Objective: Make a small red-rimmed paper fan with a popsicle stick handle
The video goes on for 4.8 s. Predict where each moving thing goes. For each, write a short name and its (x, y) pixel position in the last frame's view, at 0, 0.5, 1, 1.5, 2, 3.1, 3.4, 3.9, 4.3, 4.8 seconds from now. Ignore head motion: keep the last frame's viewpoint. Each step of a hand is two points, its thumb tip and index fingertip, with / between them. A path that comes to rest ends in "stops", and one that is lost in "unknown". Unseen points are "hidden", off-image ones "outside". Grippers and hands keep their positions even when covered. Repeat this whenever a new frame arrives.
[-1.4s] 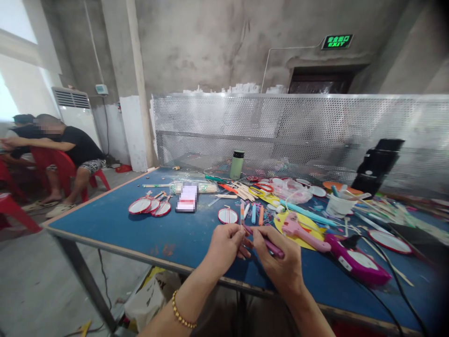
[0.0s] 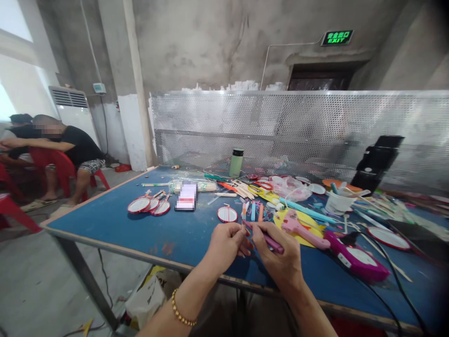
purple marker: (267, 239) (267, 238) (268, 240) (266, 240) (267, 241) (268, 242) (269, 242) (268, 242) (267, 242) (278, 239)
right hand: (255, 229)/(250, 231) (257, 228)/(251, 229) (256, 228)/(252, 230) (257, 229)/(251, 232) (256, 230)/(251, 234) (256, 231)/(251, 235) (257, 229)/(252, 234) (256, 230)/(251, 234) (254, 230)/(250, 234) (266, 225)/(261, 223)

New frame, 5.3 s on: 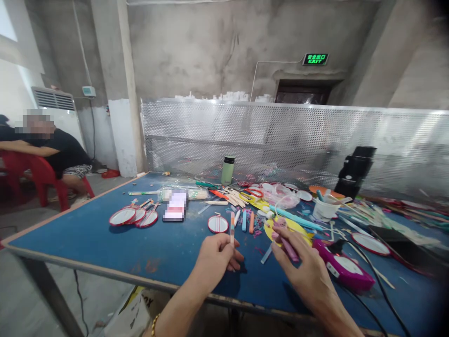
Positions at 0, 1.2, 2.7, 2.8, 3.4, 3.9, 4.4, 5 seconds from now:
purple marker: (287, 245) (250, 228) (250, 230) (250, 230) (250, 230) (250, 230) (250, 230) hidden
orange marker: (252, 222) (252, 222) (247, 219) (246, 219) (267, 214) (258, 231) (252, 233) (252, 234)
right hand: (274, 244)/(273, 228) (249, 229)/(241, 228) (239, 219)/(239, 210) (240, 220)/(242, 218) (268, 212)/(265, 210) (257, 228)/(253, 225) (251, 232)/(244, 230) (251, 232)/(245, 232)

